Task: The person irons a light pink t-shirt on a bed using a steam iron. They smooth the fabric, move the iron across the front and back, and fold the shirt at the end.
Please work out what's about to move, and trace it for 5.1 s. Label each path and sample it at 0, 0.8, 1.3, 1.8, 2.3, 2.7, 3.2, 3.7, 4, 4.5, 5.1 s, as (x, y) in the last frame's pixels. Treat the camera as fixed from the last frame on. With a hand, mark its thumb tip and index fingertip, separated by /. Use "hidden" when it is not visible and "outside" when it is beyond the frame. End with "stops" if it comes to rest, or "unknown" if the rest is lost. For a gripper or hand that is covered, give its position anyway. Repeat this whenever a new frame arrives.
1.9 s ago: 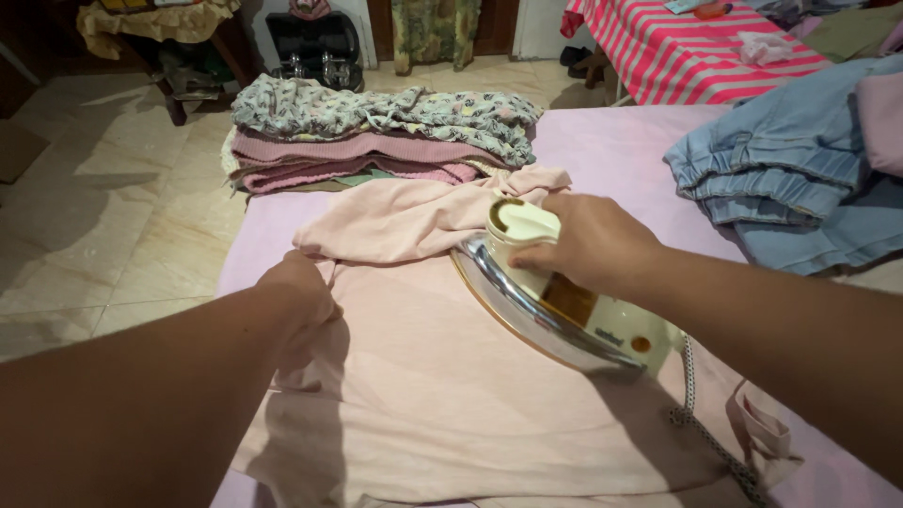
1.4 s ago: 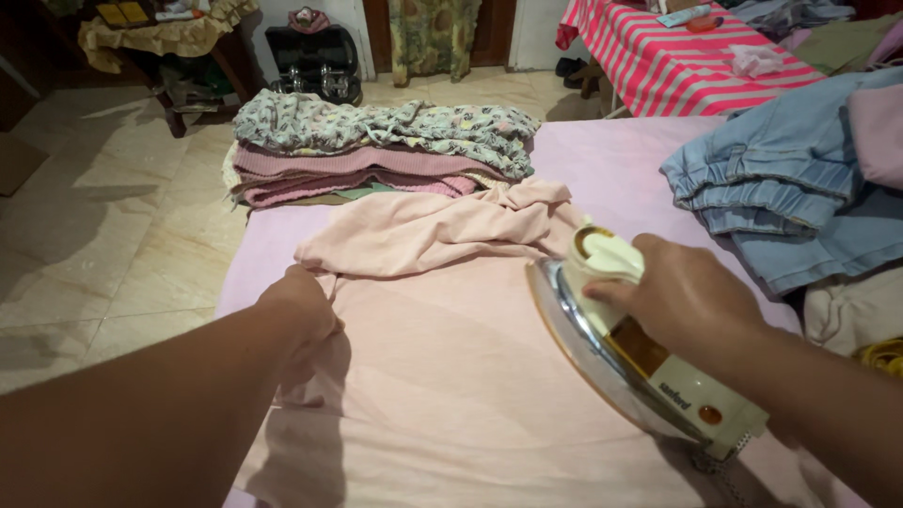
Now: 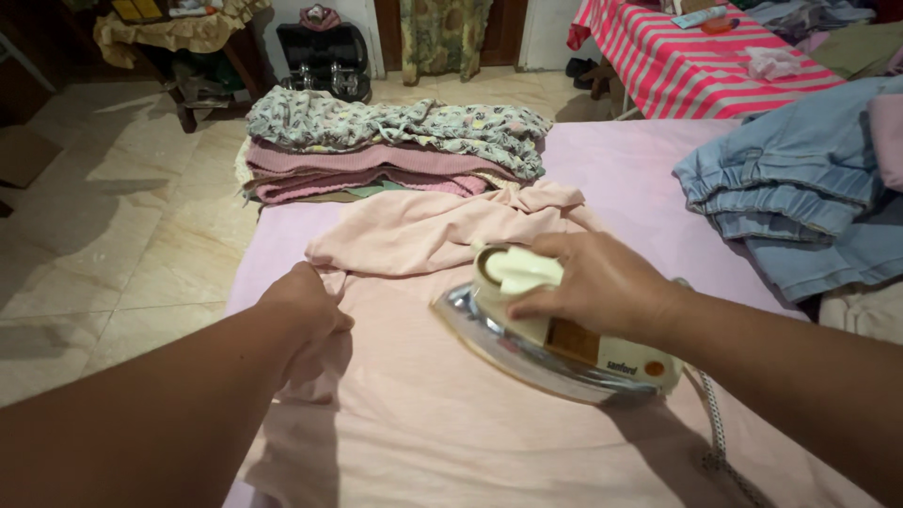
cream and chrome steam iron: (562, 333) (429, 336) (424, 332) (592, 330) (736, 345) (750, 296) (727, 255) stops
light pink t-shirt: (487, 373) (469, 379) (468, 373) (479, 368) (492, 370) (497, 369) (495, 369) (485, 365) (481, 361) (486, 376) (495, 375)
left hand: (349, 323)/(316, 305) (266, 286)/(274, 294) (290, 288)/(287, 305) (336, 283)/(319, 290) (362, 289)/(334, 311) (341, 290)/(320, 312) (303, 279)/(305, 292) (342, 297)/(338, 325) (312, 279)/(304, 293) (319, 294)/(300, 324) (364, 267)/(353, 292)
right hand: (506, 315)/(519, 268) (378, 320)/(394, 273) (370, 304)/(406, 264) (536, 298)/(569, 256) (691, 294)/(735, 289) (710, 236)/(752, 241) (630, 258)/(649, 240) (620, 300)/(639, 307) (633, 328)/(649, 320) (619, 326)/(620, 271) (605, 256)/(618, 292)

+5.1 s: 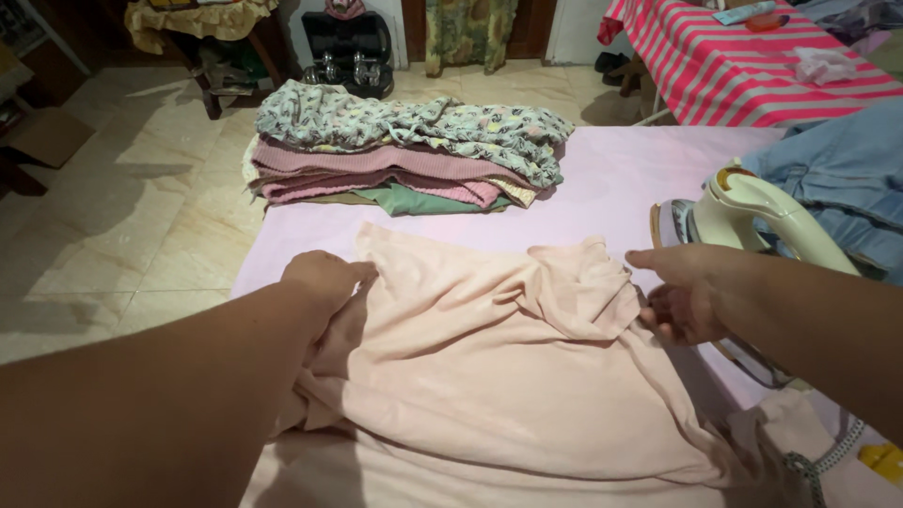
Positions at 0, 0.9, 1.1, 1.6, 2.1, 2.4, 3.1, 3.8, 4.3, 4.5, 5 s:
cream and chrome steam iron: (762, 271) (762, 271) (762, 271) (762, 271) (762, 271) (762, 271) (762, 271) (762, 271) (761, 280) (770, 275) (634, 272)
light pink t-shirt: (501, 384) (488, 363) (490, 363) (489, 361) (496, 360) (490, 341) (489, 356) (482, 359) (491, 361) stops
left hand: (371, 265)/(359, 290) (335, 241)/(318, 269) (339, 247)/(332, 274) (356, 212)/(367, 238) (333, 208)/(318, 226) (323, 189)/(323, 223) (330, 306)/(322, 338) (280, 326)/(289, 315) (302, 338)/(311, 324) (325, 315)/(283, 328) (329, 317)/(287, 324)
right hand: (625, 265)/(636, 305) (612, 296)/(635, 298) (607, 295)/(639, 290) (605, 266)/(609, 255) (614, 237)/(624, 239) (612, 238)/(635, 197) (665, 341)/(686, 316) (714, 274)/(732, 215) (731, 226)/(771, 245) (740, 208)/(779, 235) (584, 249)/(616, 225)

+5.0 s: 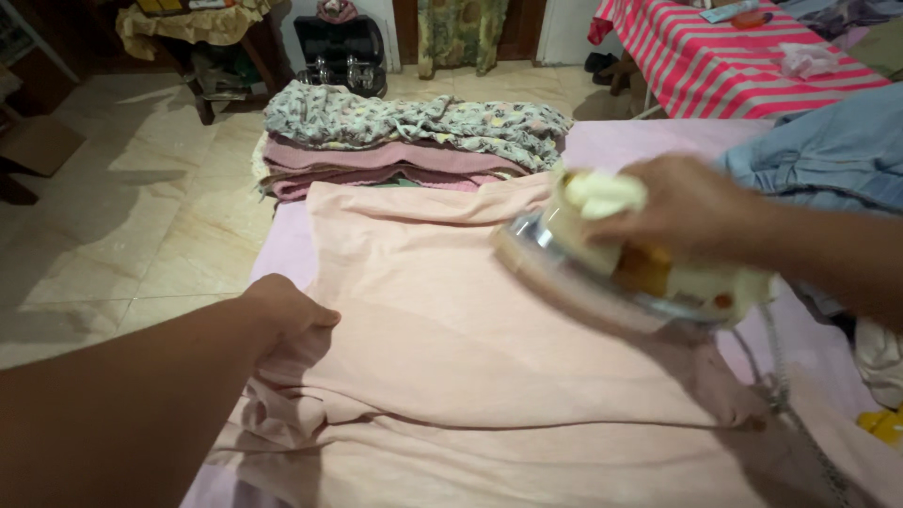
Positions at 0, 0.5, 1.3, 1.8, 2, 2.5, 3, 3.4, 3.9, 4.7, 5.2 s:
cream and chrome steam iron: (635, 260) (631, 279) (625, 319) (613, 274) (576, 310) (524, 271) (460, 298) (428, 274) (417, 279) (468, 272) (603, 269)
light pink t-shirt: (501, 353) (490, 353) (489, 342) (494, 335) (495, 330) (484, 328) (477, 326) (467, 324) (463, 326) (464, 328) (488, 334)
left hand: (336, 316)/(294, 324) (340, 311)/(314, 329) (335, 319)/(291, 335) (334, 322)/(288, 335) (331, 316)/(287, 334) (318, 304)/(302, 322) (283, 303)/(288, 310) (286, 301)/(288, 311) (279, 300)/(288, 310) (283, 305)/(293, 309) (339, 316)/(277, 309)
right hand: (587, 239)/(616, 214) (572, 260)/(610, 227) (590, 317)/(606, 276) (555, 250)/(573, 226) (540, 314)/(547, 271) (469, 248)/(499, 231) (412, 301)/(436, 261) (368, 251)/(403, 222) (360, 266)/(389, 231) (412, 258)/(439, 228) (553, 244)/(576, 215)

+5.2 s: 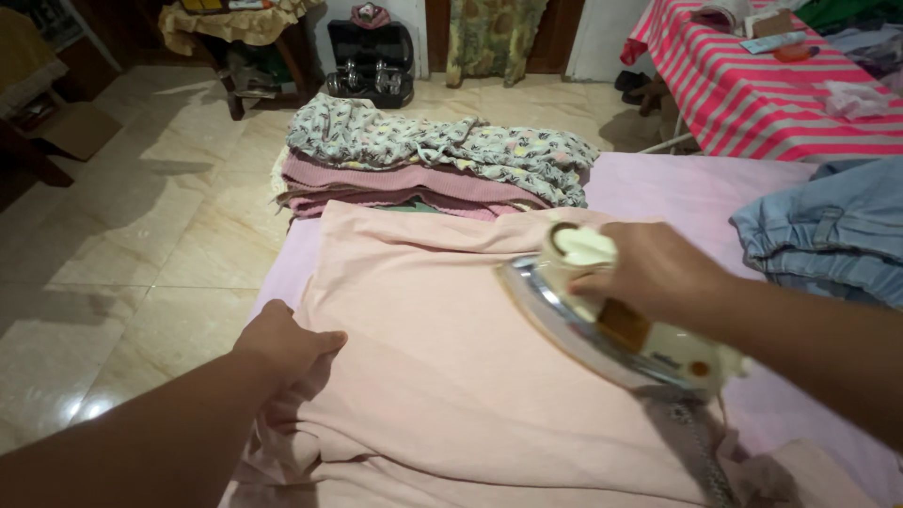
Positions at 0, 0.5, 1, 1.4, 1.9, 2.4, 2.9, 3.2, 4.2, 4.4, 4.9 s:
cream and chrome steam iron: (621, 319) (698, 325) (630, 358) (586, 340) (512, 342) (439, 337) (456, 352) (538, 335) (804, 342) (804, 338) (796, 332)
left hand: (342, 339)/(281, 325) (339, 340)/(284, 344) (341, 341)/(290, 341) (341, 338)/(291, 346) (285, 367)/(281, 367) (284, 372)/(280, 377) (282, 368)/(278, 375) (275, 374)/(274, 381) (281, 366)/(272, 364) (288, 367)/(279, 361) (298, 311)/(287, 327)
right hand: (570, 292)/(596, 260) (644, 290)/(680, 254) (594, 355)/(611, 324) (540, 331)/(547, 296) (456, 326)/(475, 277) (380, 321)/(414, 282) (413, 353)/(437, 299) (485, 315)/(511, 270) (762, 280)/(819, 295) (761, 275)/(831, 294) (693, 359)/(705, 347)

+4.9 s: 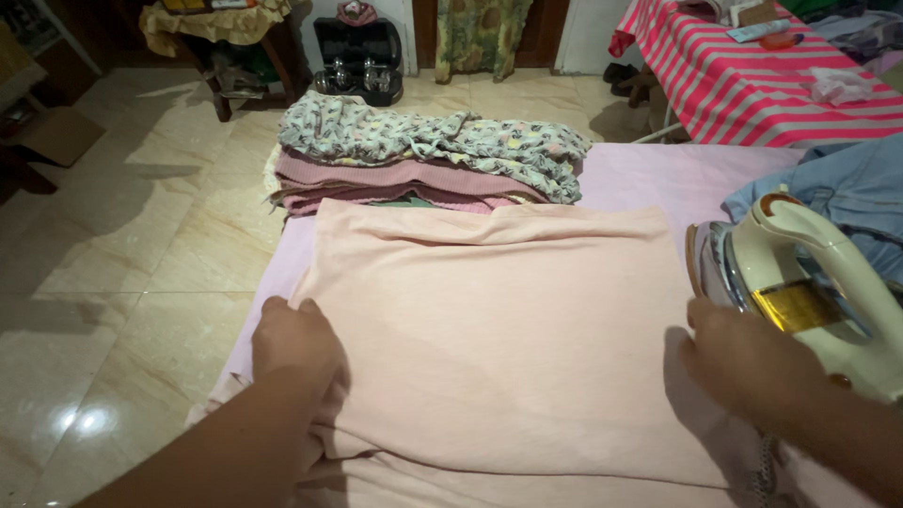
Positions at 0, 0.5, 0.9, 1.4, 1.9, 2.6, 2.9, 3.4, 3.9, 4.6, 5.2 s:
cream and chrome steam iron: (796, 308) (796, 308) (796, 308) (801, 313) (731, 269) (583, 305) (589, 323) (597, 306) (597, 307) (595, 305) (629, 285)
light pink t-shirt: (497, 373) (503, 393) (508, 402) (508, 402) (508, 393) (493, 378) (494, 376) (508, 375) (509, 373) (511, 369) (508, 363)
left hand: (304, 306)/(293, 322) (298, 325)/(292, 351) (302, 304)/(283, 323) (341, 245)/(329, 266) (332, 250)/(333, 253) (285, 251)/(293, 240) (350, 243)/(336, 219) (439, 277)/(415, 250) (455, 272)/(429, 272) (442, 262)/(438, 244) (377, 275)/(367, 267)
right hand: (697, 339)/(708, 328) (735, 422)/(749, 409) (748, 296)/(767, 281) (763, 257)/(797, 270) (694, 238)/(722, 230) (531, 279)/(557, 251) (563, 332)/(553, 300) (554, 297)/(567, 269) (554, 301)/(563, 267) (552, 300)/(565, 257) (578, 265)/(597, 238)

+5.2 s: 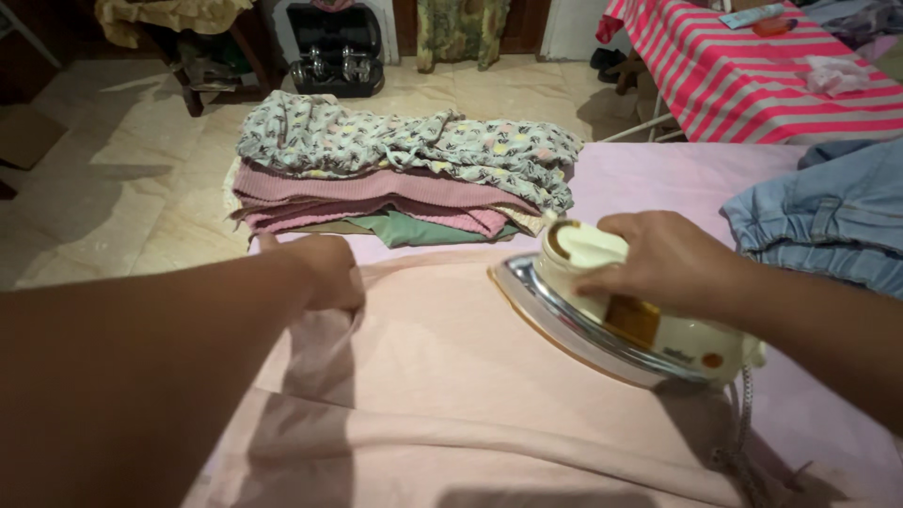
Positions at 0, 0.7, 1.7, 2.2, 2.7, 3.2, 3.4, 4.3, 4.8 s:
cream and chrome steam iron: (626, 313) (539, 320) (370, 305) (393, 315) (546, 314) (717, 318) (726, 319) (621, 333) (539, 323)
light pink t-shirt: (497, 398) (473, 403) (473, 402) (464, 407) (495, 413) stops
left hand: (352, 302)/(342, 291) (295, 291)/(284, 317) (263, 305)/(256, 303) (273, 323)/(250, 310) (316, 313)/(310, 287) (337, 319)/(302, 277) (333, 319)/(302, 280) (357, 325)/(381, 280) (336, 291)/(348, 261)
right hand: (571, 291)/(591, 258) (491, 319)/(501, 274) (308, 294)/(335, 258) (332, 296)/(371, 256) (494, 286)/(519, 247) (662, 275)/(719, 255) (670, 279)/(706, 244) (574, 330)/(583, 297) (481, 308)/(505, 272)

